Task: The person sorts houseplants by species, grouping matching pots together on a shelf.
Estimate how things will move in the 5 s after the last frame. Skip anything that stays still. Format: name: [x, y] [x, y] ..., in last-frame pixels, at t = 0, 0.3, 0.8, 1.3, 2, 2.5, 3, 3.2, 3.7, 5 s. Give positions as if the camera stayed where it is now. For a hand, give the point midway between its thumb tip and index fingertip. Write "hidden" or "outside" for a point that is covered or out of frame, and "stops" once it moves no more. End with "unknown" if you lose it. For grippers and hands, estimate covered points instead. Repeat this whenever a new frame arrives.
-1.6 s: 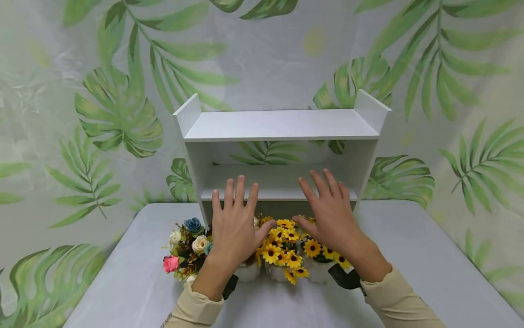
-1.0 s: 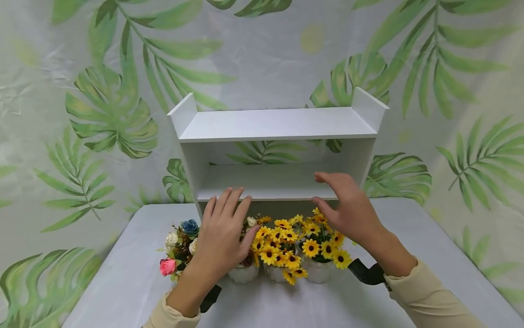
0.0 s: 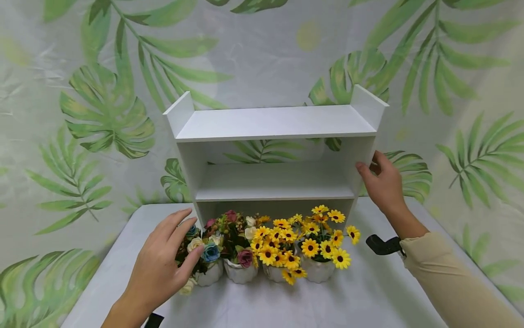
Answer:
white pot of blue, cream and pink roses: [202, 255] [202, 255] [202, 255] [202, 255] [202, 255] [200, 249] [189, 249] [183, 248] [164, 226] hidden
left hand: [204, 232] [196, 233] [197, 288] unknown

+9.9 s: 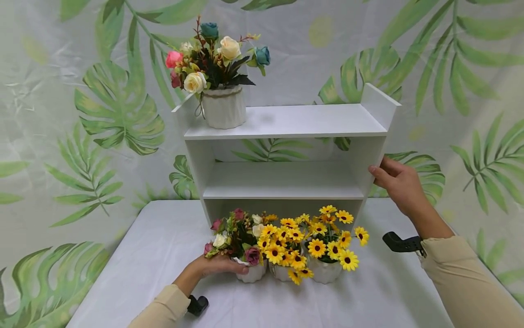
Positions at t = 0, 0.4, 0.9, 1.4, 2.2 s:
white pot of burgundy and cream roses: [245, 245] [234, 246] [207, 226] [225, 201] [268, 84]
left hand: [251, 258] [240, 244] [221, 232] [236, 199] [279, 91]

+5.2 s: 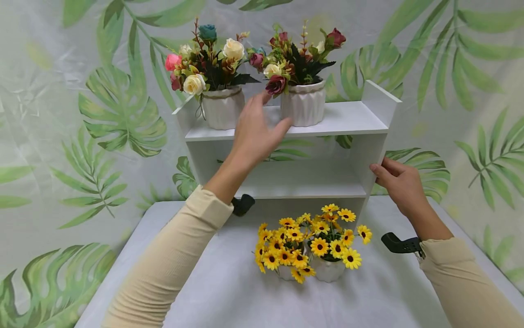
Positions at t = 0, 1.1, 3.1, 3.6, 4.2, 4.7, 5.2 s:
white pot of small sunflowers: [282, 247] [282, 247] [275, 247] [273, 247] [264, 244] [243, 224] [242, 205]
left hand: [285, 109] [280, 265] [293, 248] [284, 261] [275, 247] [255, 226] [255, 209]

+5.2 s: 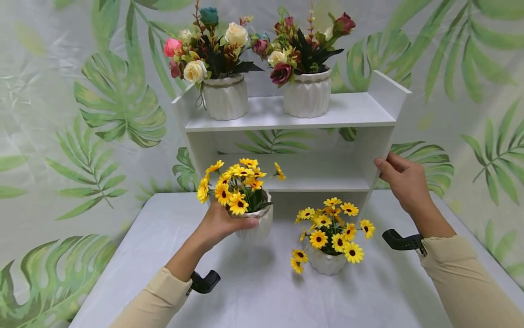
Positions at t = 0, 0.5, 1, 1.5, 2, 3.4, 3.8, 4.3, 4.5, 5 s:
white pot of small sunflowers: [244, 199] [270, 166] [290, 157] [297, 154] [301, 153] stops
left hand: [257, 203] [281, 170] [306, 160] [304, 153] [305, 152] [323, 298] [323, 273] [329, 243] [334, 243] [341, 244]

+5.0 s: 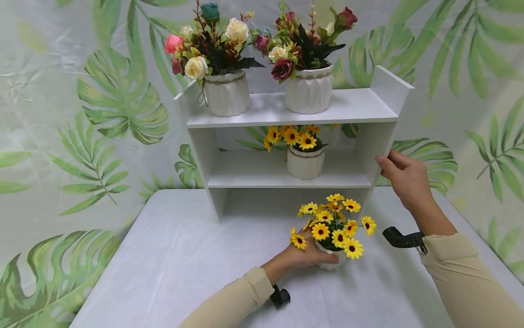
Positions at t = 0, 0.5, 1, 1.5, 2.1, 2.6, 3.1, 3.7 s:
white pot of small sunflowers: [331, 233] [330, 234] [308, 223] [269, 195] [240, 156] [238, 151] [236, 149] hidden
left hand: [342, 241] [341, 240] [319, 234] [282, 207] [246, 172] [241, 155] [238, 153] unknown

